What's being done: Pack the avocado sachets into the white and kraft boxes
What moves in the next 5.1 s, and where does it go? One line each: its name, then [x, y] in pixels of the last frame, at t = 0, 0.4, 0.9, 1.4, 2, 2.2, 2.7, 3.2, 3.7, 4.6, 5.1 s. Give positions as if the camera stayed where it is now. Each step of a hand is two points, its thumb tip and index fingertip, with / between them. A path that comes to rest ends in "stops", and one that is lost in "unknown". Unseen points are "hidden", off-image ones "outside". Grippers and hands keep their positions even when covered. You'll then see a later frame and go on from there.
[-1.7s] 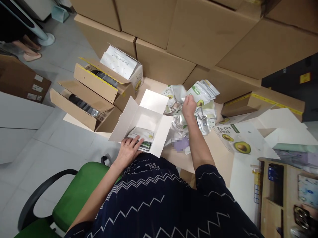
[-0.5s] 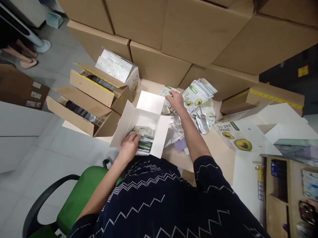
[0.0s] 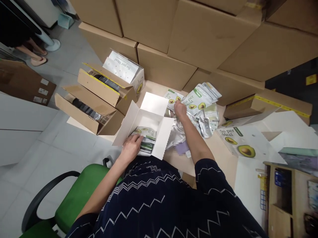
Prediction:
avocado sachet: [173, 99] [174, 98] [190, 82] [144, 132] [147, 130] [147, 130] [147, 130] hidden hidden hidden hidden
silver-backed sachet: hidden hidden hidden [177, 138] [177, 138] [174, 140] [200, 130] [145, 134] [147, 129] [147, 129] hidden
silver-backed sachet: hidden hidden hidden hidden hidden hidden [178, 131] [178, 131] [176, 129] [160, 110] [144, 121]
left hand: [139, 141]/[143, 137] [139, 141]/[143, 137] [140, 141]/[144, 137] [141, 138]/[142, 132] [144, 136]/[146, 131] [144, 136]/[146, 131] [144, 136]/[146, 132] [142, 135]/[142, 128] [144, 136]/[146, 132] stops
right hand: [177, 104]/[176, 103] [170, 111]/[170, 102] [200, 93]/[194, 89] [151, 131]/[147, 130] [172, 132]/[178, 126] [171, 139]/[179, 129] [205, 128]/[204, 126] [146, 130]/[144, 129] [177, 126]/[184, 124] [175, 122]/[169, 114] [158, 126]/[147, 120]

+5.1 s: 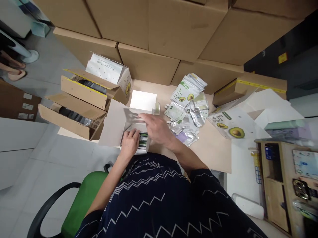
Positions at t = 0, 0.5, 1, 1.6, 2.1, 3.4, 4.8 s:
silver-backed sachet: [135, 119] [136, 125] [140, 123] [142, 123] [142, 123] hidden hidden
avocado sachet: [184, 93] [184, 93] [184, 93] [182, 93] [169, 86] [141, 119] hidden
avocado sachet: hidden hidden hidden hidden hidden [174, 95] [136, 115]
left hand: [138, 135]/[141, 131] [139, 135]/[140, 129] [139, 134]/[139, 128] [140, 134]/[141, 130] [140, 134]/[141, 129] [141, 132]/[141, 123] [139, 130]/[140, 123]
right hand: [148, 122]/[136, 117] [142, 127]/[141, 127] [141, 127]/[139, 128] [187, 98]/[193, 91] [179, 98]/[177, 94] [179, 99]/[180, 100] [142, 117]/[142, 115]

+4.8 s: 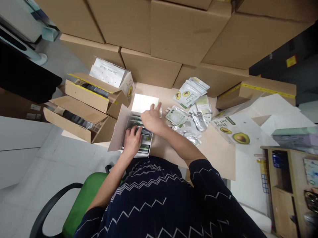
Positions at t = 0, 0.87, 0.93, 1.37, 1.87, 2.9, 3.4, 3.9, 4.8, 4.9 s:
pale green sachet: [159, 112] [159, 112] [159, 112] [159, 112] [159, 108] [140, 116] [134, 118] [135, 118] hidden hidden
left hand: [140, 134]/[141, 127] [140, 135]/[140, 124] [140, 135]/[140, 124] [140, 135]/[142, 125] [140, 136]/[141, 126] [142, 135]/[143, 121] [142, 136]/[143, 122] [140, 137]/[142, 123] [118, 141]/[119, 136] [117, 142]/[116, 138]
right hand: [143, 122]/[143, 119] [143, 123]/[142, 123] [142, 121]/[142, 122] [160, 107]/[160, 102] [157, 106]/[158, 106] [149, 116]/[148, 117] [143, 119]/[142, 119] [141, 120]/[141, 119] [163, 124]/[162, 131] [162, 130]/[164, 132]

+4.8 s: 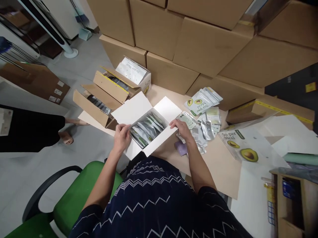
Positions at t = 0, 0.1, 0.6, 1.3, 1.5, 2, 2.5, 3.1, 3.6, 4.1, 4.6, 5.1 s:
white Super Meal box: [148, 129] [148, 129] [147, 131] [146, 129] [144, 125] [146, 129] [151, 126] [156, 127] [173, 131] [199, 151] [217, 159] [214, 162]
white Super Meal box: [254, 144] [254, 144] [254, 144] [254, 144] [254, 144] [254, 144] [254, 144] [254, 144] [254, 144] [257, 146] [311, 131] [161, 110]
bunch of purple and silver sachets: [191, 135] [191, 135] [191, 135] [191, 135] [191, 135] [191, 135] [191, 135] [192, 134] [197, 122] stops
left hand: [129, 130]/[131, 126] [128, 130]/[128, 127] [123, 135]/[119, 131] [148, 152]/[148, 142] [139, 138]/[124, 127] [135, 141]/[138, 136] [150, 146]/[148, 127] [147, 144]/[154, 129] [161, 146]/[169, 133] [176, 160]/[193, 153] [203, 167]/[215, 161] [154, 145]/[157, 141]
right hand: [174, 122]/[171, 129] [172, 128]/[173, 131] [170, 128]/[170, 119] [167, 134]/[163, 132] [162, 126]/[158, 116] [161, 124]/[155, 115] [159, 122]/[157, 120] [177, 144]/[184, 138] [194, 131]/[201, 126] [264, 147]/[262, 147] outside [162, 128]/[156, 120]

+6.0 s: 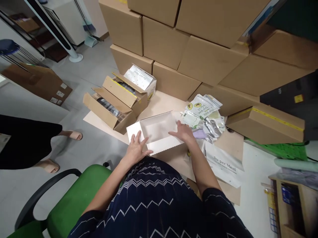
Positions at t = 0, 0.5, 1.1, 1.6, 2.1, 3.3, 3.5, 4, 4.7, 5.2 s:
white Super Meal box: [158, 131] [158, 129] [162, 131] [164, 129] [163, 131] [159, 131] [160, 131] [161, 127] [164, 129] [165, 126]
avocado sachet: hidden hidden hidden hidden [117, 119] [146, 127] [152, 129] [147, 130] hidden hidden
left hand: [150, 151]/[148, 138] [148, 145]/[145, 143] [150, 149]/[149, 142] [151, 150]/[150, 142] [150, 149]/[147, 145] [154, 150]/[151, 146] [155, 151]/[152, 146] [150, 147]/[154, 143] [144, 140]/[148, 139] [146, 140]/[149, 140]
right hand: [170, 132]/[178, 122] [173, 128]/[175, 128] [113, 124]/[107, 120] [111, 125]/[108, 123] [127, 123]/[127, 121] [159, 124]/[150, 121] [161, 126]/[152, 121] [151, 130]/[148, 126] [125, 126]/[127, 130] [116, 116]/[117, 118]

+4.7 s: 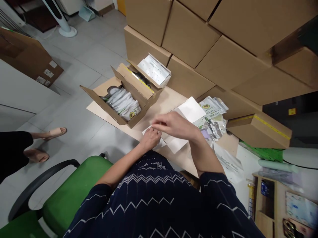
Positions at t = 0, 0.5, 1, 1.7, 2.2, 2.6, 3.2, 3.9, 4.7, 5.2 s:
avocado sachet: [132, 112] [127, 114] [210, 106] [162, 130] hidden hidden hidden hidden hidden hidden
avocado sachet: hidden hidden [130, 110] [130, 110] [130, 110] [130, 110] [127, 113] [186, 124] [169, 131] hidden
left hand: [157, 137]/[159, 136] [158, 136]/[160, 136] [156, 137]/[158, 136] [157, 137]/[159, 135] [157, 137]/[159, 134] [157, 138]/[159, 136] [157, 138]/[159, 136] [154, 137]/[156, 136] [159, 140]/[160, 139] [157, 139]/[165, 130]
right hand: [151, 123]/[151, 127] [130, 110]/[129, 111] [229, 112]/[222, 117] [165, 125]/[164, 128] [159, 133]/[159, 137] [132, 113]/[128, 111] [130, 114]/[128, 112] [193, 122]/[191, 124] [175, 130]/[173, 129] unknown

